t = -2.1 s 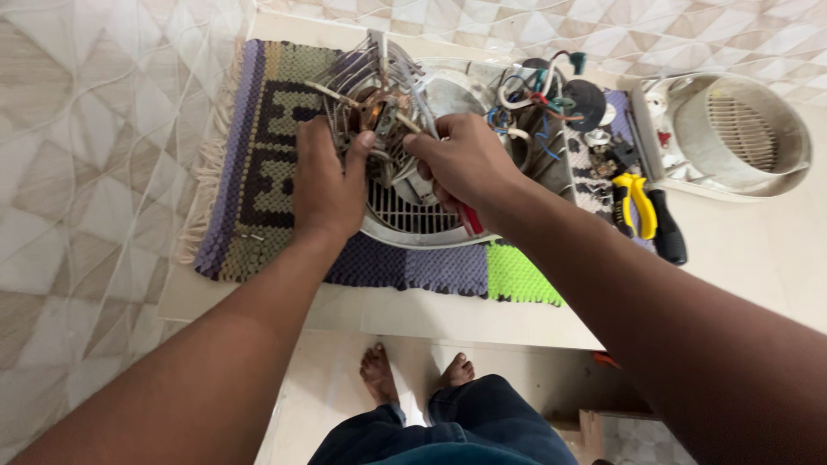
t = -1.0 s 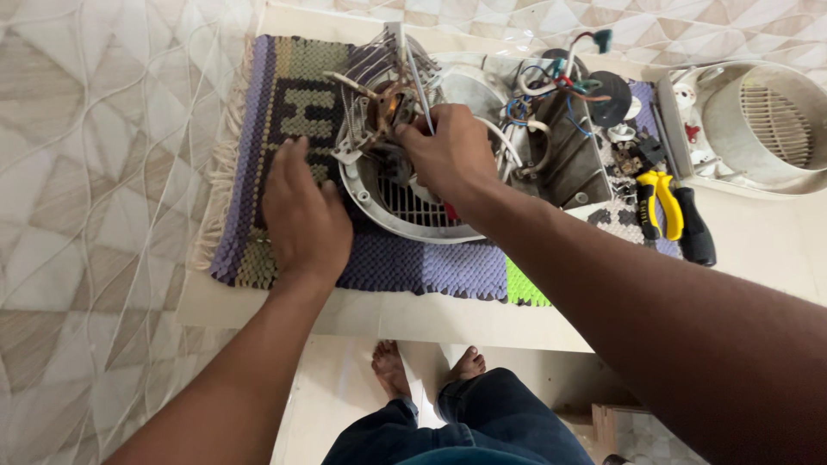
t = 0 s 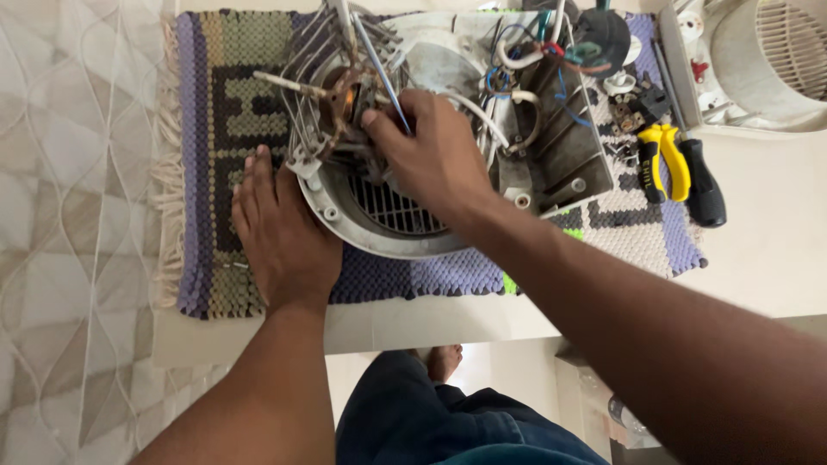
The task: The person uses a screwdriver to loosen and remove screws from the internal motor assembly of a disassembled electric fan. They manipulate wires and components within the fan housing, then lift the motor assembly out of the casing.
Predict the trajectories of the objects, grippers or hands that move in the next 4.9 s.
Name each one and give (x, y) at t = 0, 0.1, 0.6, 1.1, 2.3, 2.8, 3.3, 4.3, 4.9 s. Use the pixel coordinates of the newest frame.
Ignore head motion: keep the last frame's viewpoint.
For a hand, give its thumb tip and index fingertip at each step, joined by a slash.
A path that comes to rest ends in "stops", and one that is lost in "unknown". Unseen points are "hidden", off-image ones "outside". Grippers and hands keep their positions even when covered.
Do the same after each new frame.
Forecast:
red-handled screwdriver: (408, 130) (407, 126) (408, 126) (401, 125) (401, 126) (401, 126) (401, 126) (412, 115) (478, 131)
small copper-coil fan motor: (354, 102) (354, 103) (356, 103) (353, 106) (354, 102) (354, 101) (354, 102) (357, 103) (368, 120)
round metal wire frame with brackets: (336, 78) (337, 80) (338, 81) (336, 79) (339, 75) (336, 75) (336, 75) (335, 83) (347, 111)
right hand: (370, 116)/(390, 131) (368, 111)/(386, 128) (363, 112)/(387, 133) (362, 120)/(387, 131) (361, 123)/(386, 135) (359, 131)/(378, 124) (362, 133)/(378, 126) (375, 111)/(390, 112) (435, 107)/(435, 108)

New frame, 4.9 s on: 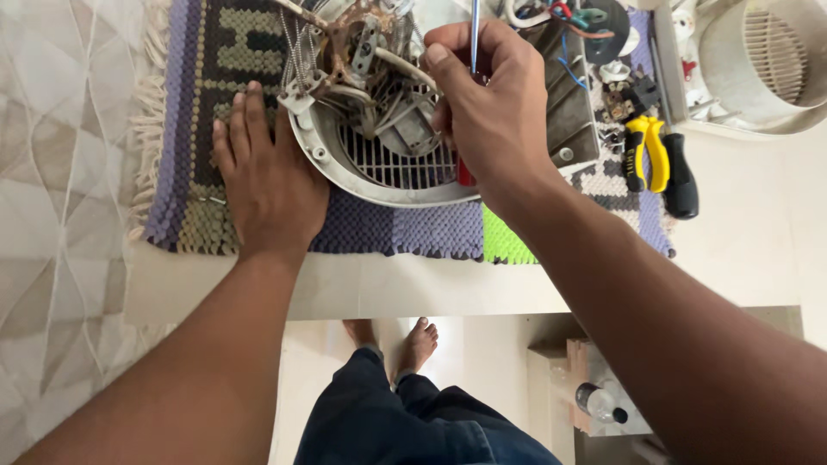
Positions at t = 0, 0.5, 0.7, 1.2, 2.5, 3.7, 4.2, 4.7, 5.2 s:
red-handled screwdriver: (472, 75) (649, 92) (685, 169) (644, 201) (514, 92) (538, 138) (559, 118) (569, 132) (564, 119)
small copper-coil fan motor: (358, 45) (358, 45) (358, 45) (358, 45) (381, 108) (385, 146) (382, 79) outside outside
round metal wire frame with brackets: (336, 36) (336, 36) (336, 36) (336, 36) (388, 74) (469, 158) (494, 131) (477, 104) (480, 74)
left hand: (313, 140)/(282, 96) (324, 163)/(284, 119) (319, 167)/(285, 120) (312, 175)/(281, 128) (310, 69)/(332, 38) (364, 188)/(396, 126) (396, 144)/(375, 82) outside/(338, 32) outside/(313, 2)
right hand: (430, 46)/(430, 48) (626, 36)/(617, 65) (654, 128)/(648, 141) (622, 201)/(623, 202) (480, 56)/(486, 63) (505, 112)/(504, 100) (548, 93)/(534, 78) (533, 105)/(559, 99) (517, 104)/(554, 109)

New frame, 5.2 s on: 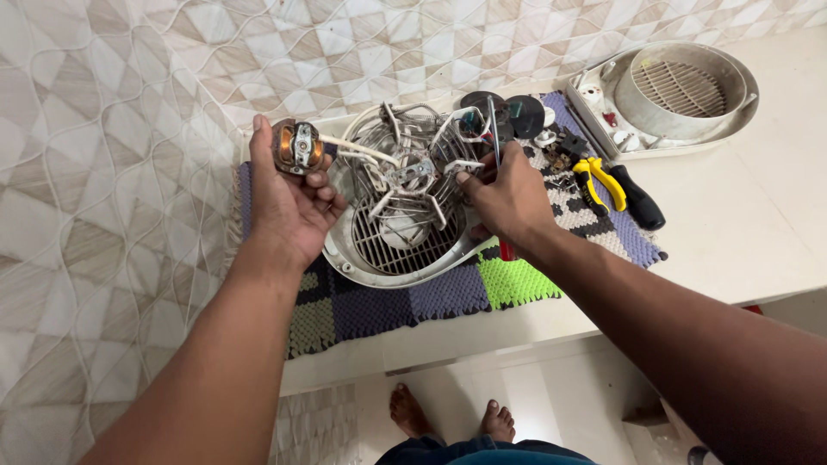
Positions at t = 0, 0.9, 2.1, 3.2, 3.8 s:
red-handled screwdriver: (498, 173) (414, 150) (419, 171) (424, 171) (418, 181)
small copper-coil fan motor: (298, 147) (366, 150) (386, 165) (389, 165) (384, 177)
round metal wire frame with brackets: (411, 168) (380, 209) stops
left hand: (254, 119)/(319, 161) (319, 125)/(382, 155) (337, 147)/(339, 196) (337, 178)/(346, 182) (342, 163)/(341, 214)
right hand: (461, 174)/(490, 169) (366, 183)/(376, 106) (364, 205)/(372, 153) (370, 200)/(380, 154) (369, 216)/(369, 159)

